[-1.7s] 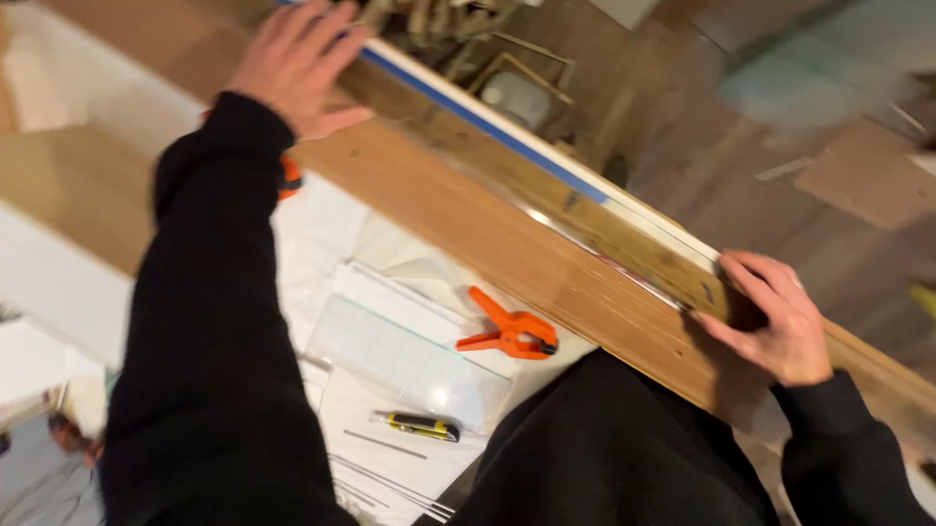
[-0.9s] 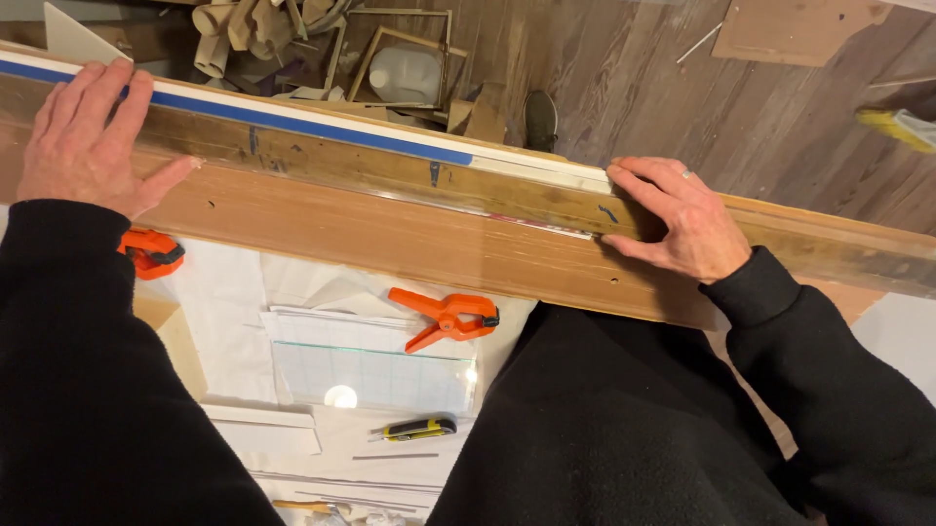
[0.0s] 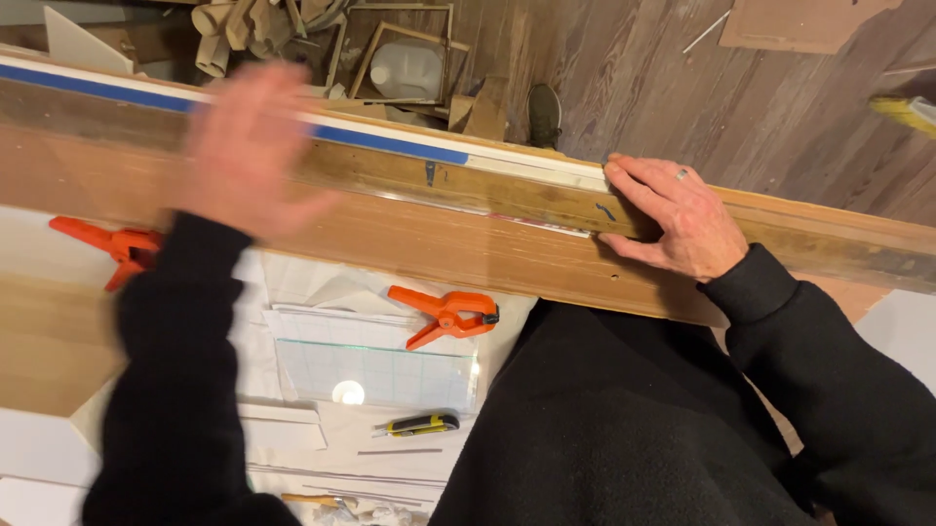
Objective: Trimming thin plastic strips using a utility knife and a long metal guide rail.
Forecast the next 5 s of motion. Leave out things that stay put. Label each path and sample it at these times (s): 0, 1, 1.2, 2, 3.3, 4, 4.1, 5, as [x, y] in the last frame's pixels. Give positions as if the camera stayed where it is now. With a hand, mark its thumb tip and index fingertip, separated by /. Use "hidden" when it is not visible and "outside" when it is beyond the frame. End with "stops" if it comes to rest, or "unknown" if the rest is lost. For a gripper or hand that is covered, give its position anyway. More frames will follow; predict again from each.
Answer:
long metal guide rail with blue tape: [431, 175] [409, 156] [406, 155] [400, 151] [403, 148] [395, 152] [395, 151] [379, 144]
wide white plastic strip: [344, 124] [313, 104] [309, 103] [304, 99] [306, 95] [297, 100] [300, 101] [356, 109]
left hand: [333, 195]/[304, 118] [522, 197]/[542, 146] [522, 198]/[542, 144] [529, 198]/[549, 142] [530, 201]/[549, 131] [522, 203]/[541, 132] stops
right hand: [610, 238]/[611, 166] [598, 218]/[601, 144] [598, 216]/[599, 143] [588, 217]/[591, 145] [589, 213]/[596, 144] [583, 217]/[601, 146] [584, 216]/[608, 135] [579, 208]/[595, 150]

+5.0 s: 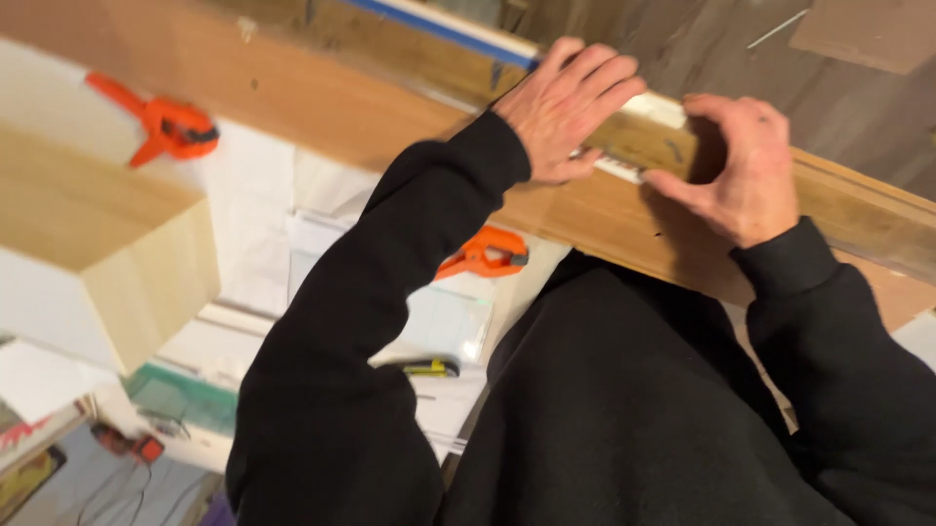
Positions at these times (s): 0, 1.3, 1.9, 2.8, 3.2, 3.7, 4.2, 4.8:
orange spring clamp: [486, 254] [505, 328] [920, 160] [835, 138] [851, 127] [869, 128] stops
long metal guide rail with blue tape: [461, 66] [466, 82] [471, 80] [483, 82] [474, 66] [445, 57] [319, 26] [262, 10]
wide white plastic strip: [446, 20] [382, 5] [399, 10] [426, 21] [438, 11] outside outside outside
left hand: [595, 155]/[636, 79] [598, 168]/[627, 88] [605, 172]/[632, 96] [612, 173]/[638, 90] [610, 160]/[627, 76] [588, 179]/[623, 100] [584, 157]/[611, 105] outside
right hand: [656, 175]/[692, 113] [530, 404]/[461, 300] outside outside/[883, 53] outside outside outside outside

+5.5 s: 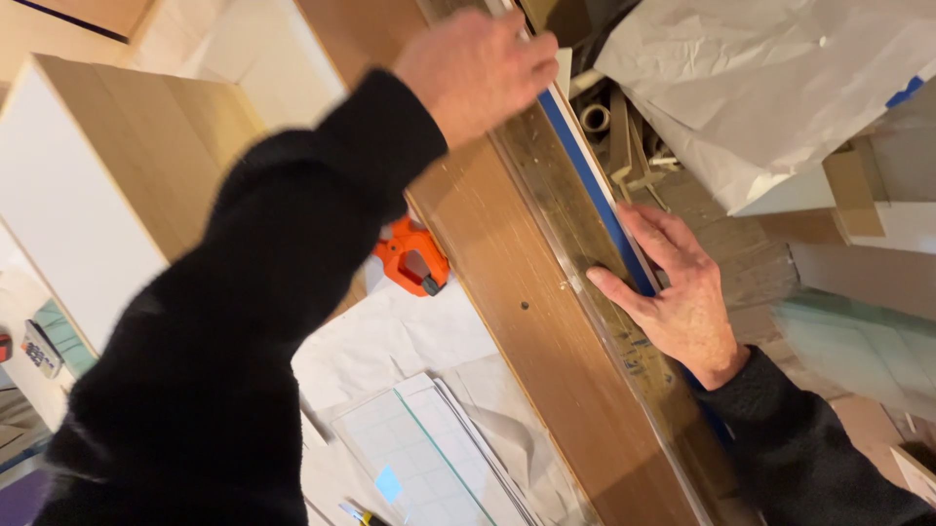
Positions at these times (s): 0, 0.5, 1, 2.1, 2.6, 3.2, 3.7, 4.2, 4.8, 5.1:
orange spring clamp: [409, 254] [409, 254] [409, 254] [409, 254] [409, 254] [409, 254] [409, 254] [409, 254] [409, 254] [345, 222]
long metal guide rail with blue tape: [603, 256] [610, 257] [611, 248] [647, 286] [667, 304] [647, 299] [584, 294] [568, 274] [591, 263] [585, 265]
wide white plastic strip: [597, 172] [605, 172] [617, 185] [671, 238] [691, 267] [679, 267] [605, 264] [584, 258] stops
left hand: [489, 94]/[515, 64] [516, 87]/[517, 66] [507, 92]/[544, 51] [547, 171]/[586, 76] unknown
right hand: [593, 274]/[619, 205] [600, 279]/[624, 210] [605, 271]/[635, 204] [671, 347]/[693, 283] [716, 427]/[741, 371] [692, 418]/[717, 363] [630, 401]/[651, 345] [643, 355]/[662, 304] [325, 192]/[303, 202] [330, 205]/[305, 206]

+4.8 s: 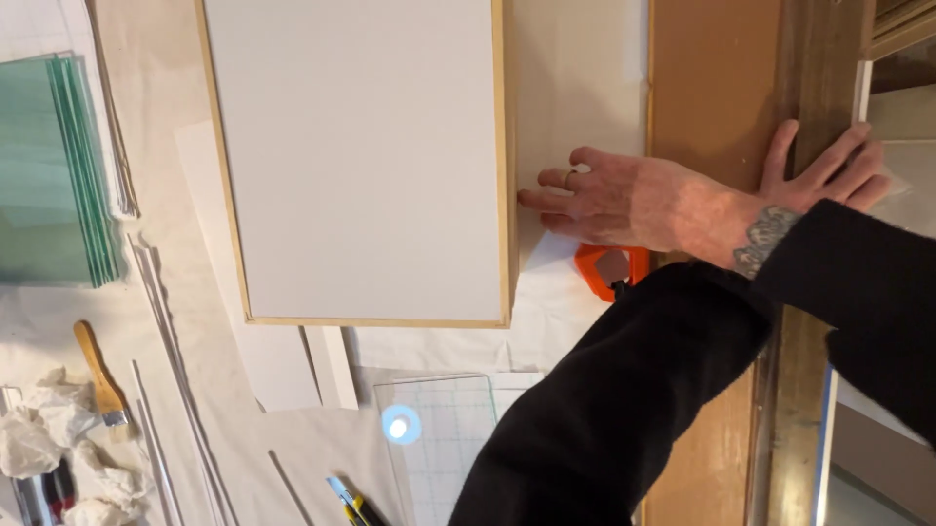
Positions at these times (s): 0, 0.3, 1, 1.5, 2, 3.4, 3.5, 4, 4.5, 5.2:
orange spring clamp: [608, 266] [616, 263] hidden hidden outside hidden hidden hidden hidden hidden
long metal guide rail with blue tape: [801, 394] [806, 399] [795, 385] [781, 380] [777, 378] [784, 386] [777, 382] [753, 410] [738, 486] outside
thin white plastic strip: hidden hidden hidden hidden hidden hidden hidden [737, 400] [754, 409] [570, 395]
left hand: [890, 200]/[895, 164] [877, 232]/[897, 181] [890, 275]/[910, 207] [873, 253]/[880, 186] [865, 249]/[868, 184] [862, 237]/[866, 171] [852, 239]/[856, 171] [839, 250]/[869, 165] unknown

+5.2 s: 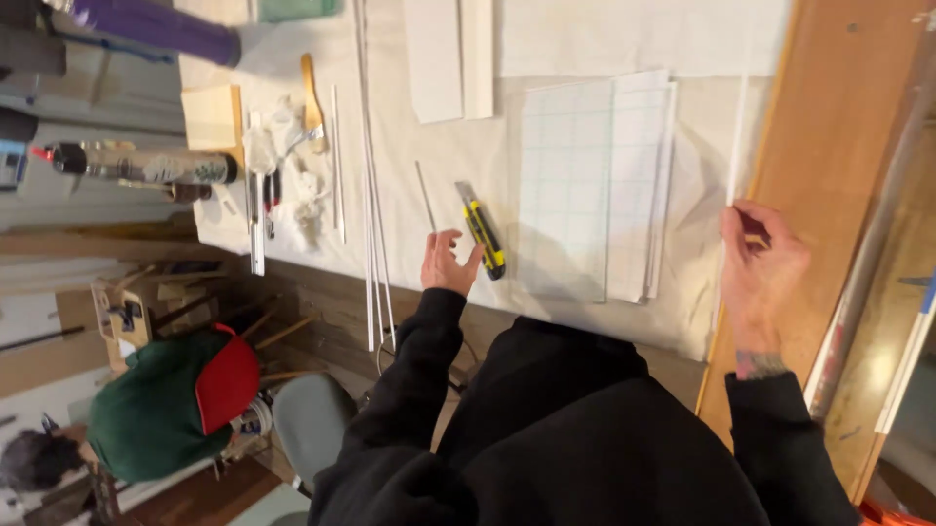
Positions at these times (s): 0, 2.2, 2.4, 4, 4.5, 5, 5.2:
yellow and black utility knife: [483, 234] [672, 391] [693, 408] [827, 423] outside hidden hidden
long metal guide rail with blue tape: [892, 300] outside outside hidden outside outside outside
thin white plastic strip: [739, 131] outside stops
right hand: [732, 212]/[739, 206] [859, 458]/[875, 446] [823, 445]/[865, 429] [919, 403]/outside outside outside outside

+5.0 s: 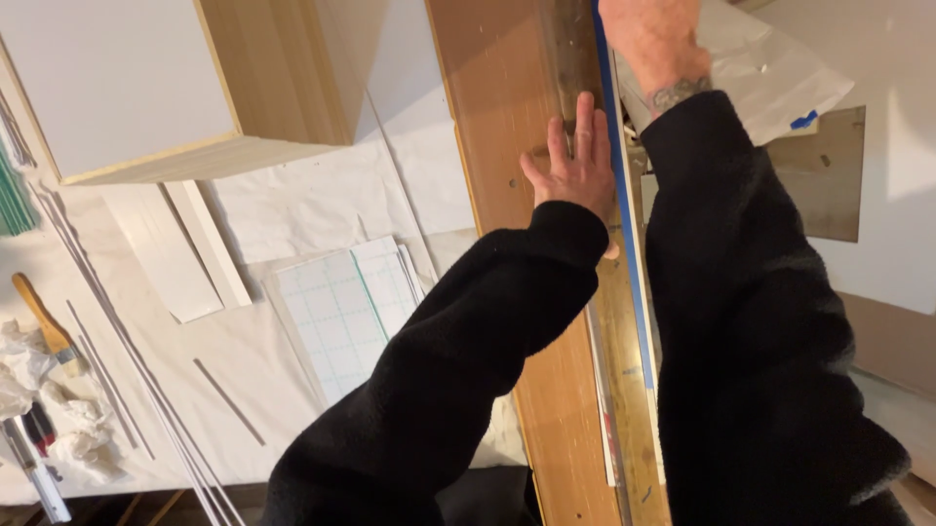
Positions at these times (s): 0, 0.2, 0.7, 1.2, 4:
right hand: outside/[615, 6] outside/[610, 2] [612, 2]/[617, 18] [623, 32]/[628, 34] [662, 486]/[680, 445]

